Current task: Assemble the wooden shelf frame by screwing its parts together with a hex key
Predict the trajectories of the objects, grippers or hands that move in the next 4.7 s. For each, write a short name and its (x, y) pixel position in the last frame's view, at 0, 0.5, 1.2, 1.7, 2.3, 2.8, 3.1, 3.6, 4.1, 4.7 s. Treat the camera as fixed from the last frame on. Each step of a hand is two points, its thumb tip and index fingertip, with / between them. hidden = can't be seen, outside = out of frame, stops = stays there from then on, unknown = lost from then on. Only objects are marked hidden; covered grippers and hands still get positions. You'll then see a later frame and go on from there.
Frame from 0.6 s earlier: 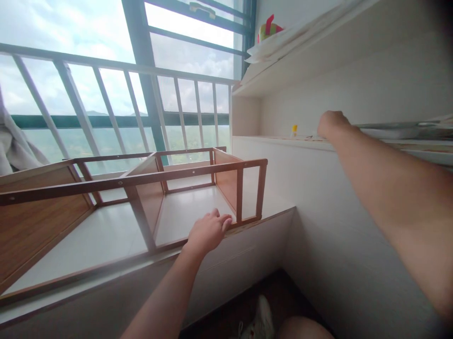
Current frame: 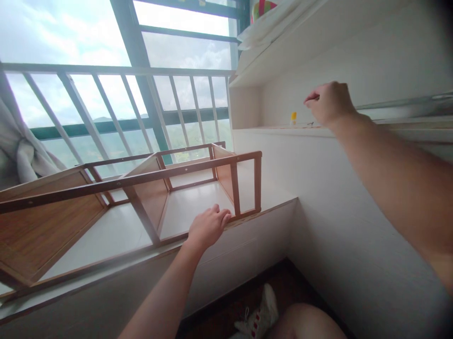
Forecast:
small metal screw: hidden (264, 213) (246, 220) (245, 217) stops
left hand: (230, 215)/(229, 218) (232, 214)/(232, 216) (235, 215)/(234, 213) (236, 215)/(235, 213) (237, 193)/(235, 192) (245, 192)/(236, 202) stops

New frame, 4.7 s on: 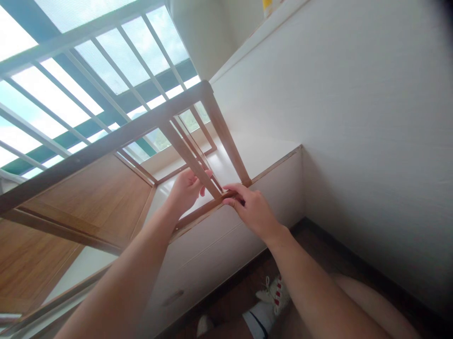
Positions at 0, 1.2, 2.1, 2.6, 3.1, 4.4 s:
left hand: (211, 173)/(207, 187) (214, 172)/(210, 183) (180, 197)/(189, 210) (225, 253)/(228, 257) (225, 253)/(228, 256) (215, 252)/(224, 249)
right hand: (223, 200)/(223, 189) (225, 200)/(231, 206) (242, 198)/(238, 219) (217, 233)/(215, 245) (201, 242)/(208, 241) (221, 240)/(232, 249)

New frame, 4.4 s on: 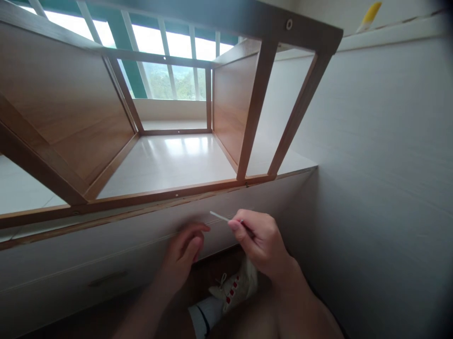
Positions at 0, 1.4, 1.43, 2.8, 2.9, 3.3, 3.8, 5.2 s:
silver hex key: (222, 218) (254, 194) (254, 195) (254, 195) (256, 196) (253, 197) (253, 196) (248, 194)
right hand: (230, 226)/(239, 239) (258, 196)/(259, 220) (258, 196)/(259, 220) (257, 199)/(257, 219) (261, 197)/(257, 217) (262, 193)/(254, 216) (255, 204)/(261, 224) (250, 198)/(246, 220)

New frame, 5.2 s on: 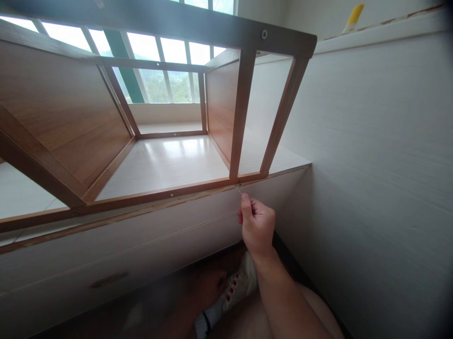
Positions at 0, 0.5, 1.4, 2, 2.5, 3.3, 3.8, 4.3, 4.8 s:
right hand: (243, 197)/(240, 218) (246, 198)/(248, 221) (251, 190)/(248, 215) (242, 194)/(255, 222) (247, 188)/(247, 218) (245, 194)/(249, 210) (248, 198)/(249, 212) (254, 198)/(247, 223) (250, 196)/(250, 210)

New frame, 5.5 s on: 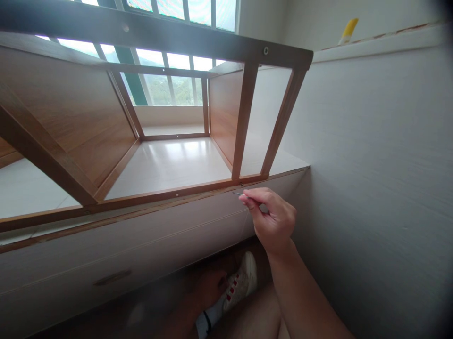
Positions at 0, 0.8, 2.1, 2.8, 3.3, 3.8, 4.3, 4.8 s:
silver hex key: (239, 194) (243, 203) (246, 194) stops
right hand: (244, 200)/(242, 196) (242, 222)/(239, 215) (249, 202)/(252, 203) (244, 209)/(244, 207) (251, 203)/(251, 204) (253, 201)/(255, 205) (255, 200)/(252, 204) (253, 202)/(252, 203)

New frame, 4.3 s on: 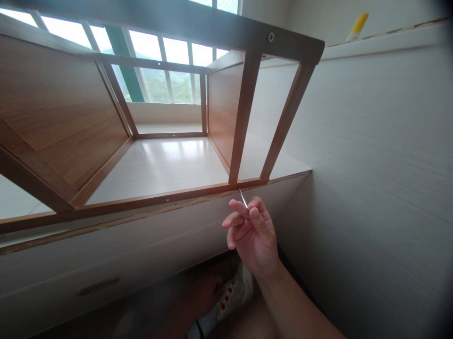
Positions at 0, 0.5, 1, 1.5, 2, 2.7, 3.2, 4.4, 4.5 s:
right hand: (253, 208)/(250, 211) (251, 209)/(250, 210) (247, 214)/(250, 210) (250, 214)/(259, 205) (246, 214)/(245, 220) (248, 206)/(241, 218) (251, 205)/(248, 212) (243, 214)/(249, 211) (244, 213)/(248, 212)

